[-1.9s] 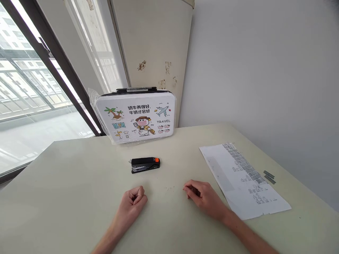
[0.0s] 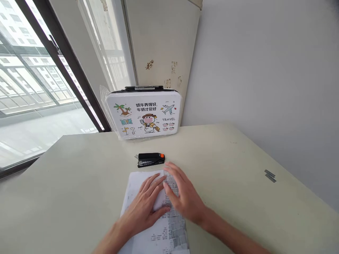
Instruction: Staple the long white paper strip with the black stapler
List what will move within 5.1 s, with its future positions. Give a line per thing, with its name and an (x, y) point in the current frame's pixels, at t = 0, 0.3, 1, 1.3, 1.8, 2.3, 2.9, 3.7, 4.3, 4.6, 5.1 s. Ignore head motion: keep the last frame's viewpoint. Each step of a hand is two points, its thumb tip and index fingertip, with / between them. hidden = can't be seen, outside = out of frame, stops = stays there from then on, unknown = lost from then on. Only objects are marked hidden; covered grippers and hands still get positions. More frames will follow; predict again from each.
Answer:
white printed paper strip: (154, 215) (151, 219) (153, 205) stops
black stapler with orange button: (151, 159) (151, 159) (197, 172) (204, 182) (203, 181) (204, 180) (208, 183) stops
small strip of staples: hidden hidden (152, 146) (152, 146) (152, 146) (152, 146) (153, 146) (181, 177) (188, 186) (189, 186) hidden
left hand: (169, 206)/(171, 187) (168, 207)/(170, 183) (162, 196)/(164, 175) (161, 195)/(164, 174) (157, 191)/(161, 172) (193, 186)/(191, 182) (154, 148)/(156, 144) (183, 178)/(186, 176) (192, 187)/(191, 186) (190, 191)/(190, 185) (199, 189)/(193, 185)
right hand: (166, 185)/(162, 169) (159, 161)/(156, 154) (207, 173)/(204, 168) (215, 182)/(210, 177) (218, 173)/(208, 172) (209, 183)/(206, 177) (212, 186)/(210, 182) stops

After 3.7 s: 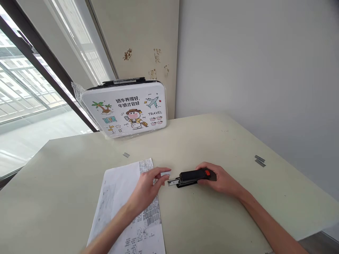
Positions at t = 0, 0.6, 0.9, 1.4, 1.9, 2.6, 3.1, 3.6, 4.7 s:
white printed paper strip: (126, 207) (126, 207) (126, 207) (126, 207) (126, 207) (130, 235) (143, 221) (147, 219) (146, 217)
black stapler with orange button: (195, 177) (195, 177) (195, 177) (194, 179) (193, 186) (191, 211) (187, 216) (185, 215) (183, 214)
small strip of staples: (165, 174) (173, 182) (174, 182) hidden hidden hidden hidden hidden hidden
left hand: (167, 175)/(171, 172) (176, 183)/(177, 181) (174, 187)/(175, 181) (184, 184)/(180, 180) (150, 244)/(156, 216) outside outside/(182, 245) outside/(187, 242) outside/(186, 241)
right hand: (199, 181)/(198, 175) (199, 180)/(197, 174) (199, 180)/(197, 174) (197, 180)/(195, 176) (198, 187)/(195, 182) (198, 212)/(195, 201) (174, 188)/(169, 183) (167, 195)/(165, 186) (169, 195)/(165, 185)

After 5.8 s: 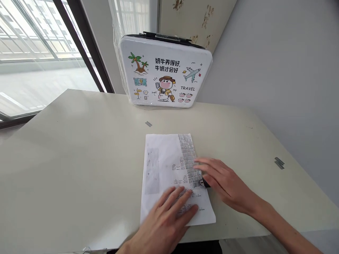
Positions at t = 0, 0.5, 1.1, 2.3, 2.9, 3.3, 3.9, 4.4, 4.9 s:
white printed paper strip: (174, 176) (174, 176) (197, 175) (247, 156) stops
black stapler with orange button: (213, 182) (232, 177) (247, 176) (187, 144) (182, 147) (184, 146) (185, 147) (184, 139) (163, 121)
small strip of staples: hidden hidden hidden hidden hidden (172, 138) (157, 143) (161, 146) (156, 146)
left hand: (185, 221)/(199, 208) (153, 209)/(160, 184) (166, 202)/(173, 176) (165, 136)/(165, 138) (152, 130)/(153, 131) (149, 128)/(154, 130) (154, 133)/(160, 135) (169, 151)/(172, 142) (151, 135)/(159, 135)
right hand: (203, 177)/(192, 166) (238, 184)/(232, 174) (253, 181)/(252, 174) (189, 148)/(187, 141) (198, 139)/(189, 143) (189, 150)/(187, 143) (195, 154)/(186, 151) (188, 144)/(188, 135) (164, 122)/(164, 116)

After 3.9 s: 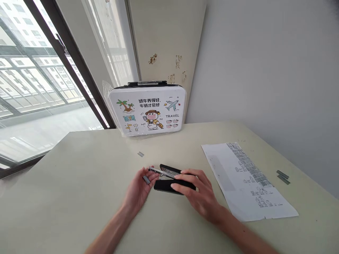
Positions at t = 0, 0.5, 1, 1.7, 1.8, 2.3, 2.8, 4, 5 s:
black stapler with orange button: (174, 181) (174, 170) (155, 151) stops
small strip of staples: (147, 180) (149, 183) (146, 183) (182, 184) (217, 173) (248, 172) (273, 171) stops
left hand: (146, 167)/(152, 167) (161, 185)/(164, 174) (143, 169)/(151, 168) (154, 169)/(168, 173) (152, 168)/(166, 171) (156, 169)/(164, 171) (162, 174)/(156, 187) (161, 175)/(156, 184) (161, 177)/(156, 186)
right hand: (185, 186)/(172, 186) (178, 175)/(175, 167) (156, 152)/(156, 147) (181, 185)/(181, 184) (211, 173)/(211, 172) (276, 166)/(274, 162) (188, 184)/(188, 190) (184, 189)/(183, 194) (222, 162)/(218, 154)

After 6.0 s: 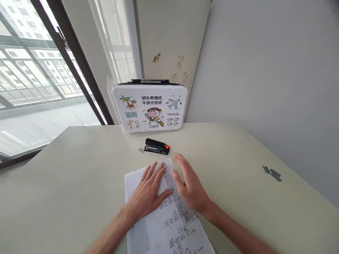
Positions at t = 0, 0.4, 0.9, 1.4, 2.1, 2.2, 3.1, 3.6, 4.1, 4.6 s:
white printed paper strip: (163, 212) (148, 210) (143, 205) stops
black stapler with orange button: (157, 147) (157, 146) (194, 167) (201, 178) (202, 177) (202, 177) (206, 179) stops
small strip of staples: (141, 150) (141, 150) (141, 150) (141, 150) (141, 150) (141, 150) (143, 147) (183, 176) (183, 180) (184, 182)
left hand: (171, 192)/(170, 168) (163, 193)/(168, 171) (156, 184)/(162, 165) (159, 183)/(161, 165) (193, 184)/(192, 176) (193, 181)/(192, 179) (145, 147)/(144, 149) (185, 178)/(186, 176) (186, 181)/(186, 180) (182, 187)/(183, 182)
right hand: (173, 171)/(170, 156) (161, 148)/(160, 143) (200, 169)/(196, 163) (216, 170)/(206, 169) (205, 180)/(203, 174) (206, 180)/(204, 175) (210, 183)/(209, 177) stops

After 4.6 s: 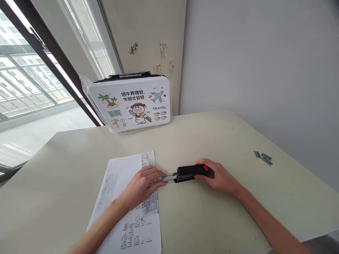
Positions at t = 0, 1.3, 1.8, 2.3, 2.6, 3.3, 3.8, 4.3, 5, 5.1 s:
white printed paper strip: (128, 201) (128, 201) (135, 218) (156, 202) (159, 201) (153, 203) stops
black stapler with orange button: (193, 172) (191, 184) (195, 198) (198, 198) (195, 200) (194, 200) (193, 200) (193, 200) (194, 201) (196, 199)
left hand: (166, 183)/(169, 178) outside/(137, 225) outside/(150, 250) (148, 245)/(179, 231) (153, 248)/(184, 231) (157, 249)/(185, 232) (159, 247)/(184, 231) (160, 247)/(185, 231) (156, 248)/(180, 232) (154, 248)/(178, 232)
right hand: (196, 175)/(194, 170) (194, 187)/(191, 180) (200, 201)/(195, 192) (191, 182)/(185, 179) (175, 183)/(173, 177) (177, 182)/(175, 176) (178, 182)/(175, 175) (179, 182)/(175, 174) (184, 184)/(177, 173) (188, 199)/(182, 187)

